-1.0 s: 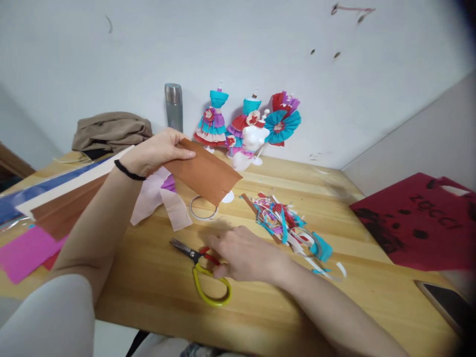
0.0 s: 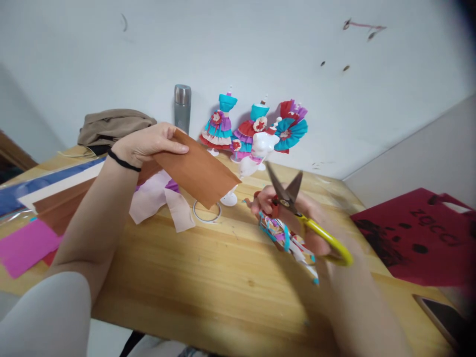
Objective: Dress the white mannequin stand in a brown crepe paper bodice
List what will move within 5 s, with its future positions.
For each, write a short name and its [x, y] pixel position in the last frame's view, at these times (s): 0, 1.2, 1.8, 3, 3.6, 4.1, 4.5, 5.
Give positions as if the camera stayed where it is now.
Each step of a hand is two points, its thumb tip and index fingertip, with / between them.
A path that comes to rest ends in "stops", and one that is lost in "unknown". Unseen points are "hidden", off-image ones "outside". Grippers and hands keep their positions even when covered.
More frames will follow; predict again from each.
brown crepe paper piece: [199, 170] [202, 176] [205, 178] [203, 178] [203, 176] stops
scissors with red and yellow handles: [299, 215] [263, 207] stops
right hand: [315, 256]/[262, 200] [245, 215]/[262, 210] [243, 215]/[263, 211] [244, 214]/[260, 210] [242, 210]/[259, 211] [246, 214]/[257, 213] stops

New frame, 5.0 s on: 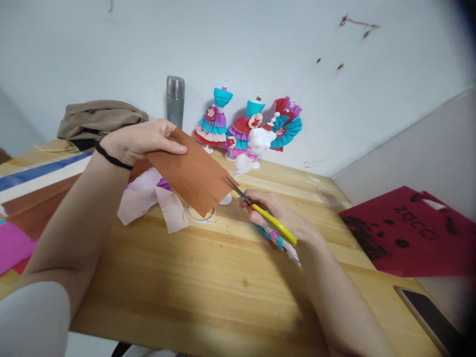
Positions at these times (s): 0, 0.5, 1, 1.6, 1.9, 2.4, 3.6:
brown crepe paper piece: [193, 173] [193, 172] [193, 171] [194, 171] [193, 172] [198, 178] [199, 181]
left hand: [188, 154]/[194, 154] [187, 154]/[193, 154] [187, 152]/[192, 153] [188, 152]/[191, 153] [188, 150]/[192, 152] [198, 160]/[200, 160] [200, 159]/[201, 162]

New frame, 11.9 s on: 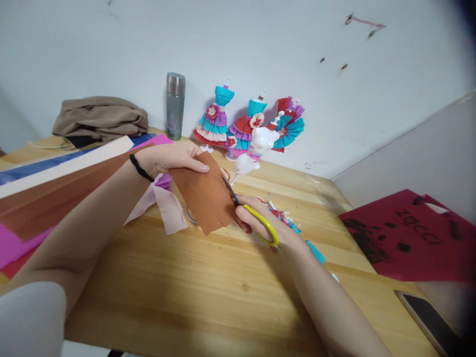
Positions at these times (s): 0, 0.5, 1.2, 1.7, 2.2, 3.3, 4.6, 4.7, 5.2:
brown crepe paper piece: [204, 192] [206, 192] [204, 196] [208, 201] [207, 200] [208, 197] [210, 205] stops
left hand: [213, 174]/[214, 178] [211, 173]/[213, 175] [214, 177]/[214, 181] [219, 184]/[221, 187] [220, 183]/[222, 187] [220, 178]/[223, 182] [223, 187]/[222, 192] stops

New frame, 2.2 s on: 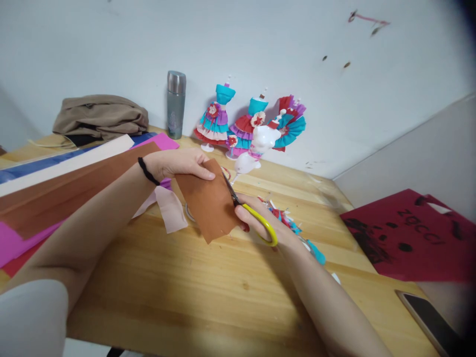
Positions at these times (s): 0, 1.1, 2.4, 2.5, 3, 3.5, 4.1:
right hand: [233, 210]/[238, 219] [229, 204]/[239, 218] [229, 209]/[230, 218] [229, 208]/[227, 216] stops

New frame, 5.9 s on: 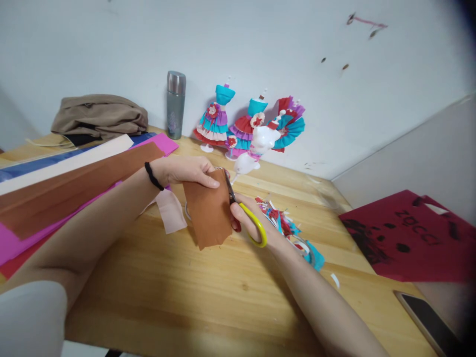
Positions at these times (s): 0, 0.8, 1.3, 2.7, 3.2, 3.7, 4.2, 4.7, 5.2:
brown crepe paper piece: [208, 206] [208, 204] [209, 204] [180, 147] [216, 175] [224, 164] [238, 169] [237, 175] [241, 170]
scissors with red and yellow handles: [237, 205] [238, 205] [238, 205] [208, 268] [197, 259] [202, 254] stops
left hand: [224, 190]/[219, 197] [223, 188]/[218, 196] [223, 189]/[218, 195] [187, 131]/[187, 136] [213, 148]/[213, 154] [218, 141]/[216, 146] [234, 151]/[228, 155] [228, 163]/[229, 157] [227, 151]/[231, 144]
right hand: [226, 208]/[229, 217] [226, 206]/[233, 218] [222, 206]/[228, 215] [201, 284]/[206, 259] [192, 275]/[198, 248] [222, 238]/[228, 235] [271, 174]/[269, 177] [271, 174]/[273, 177] [276, 174]/[273, 170]

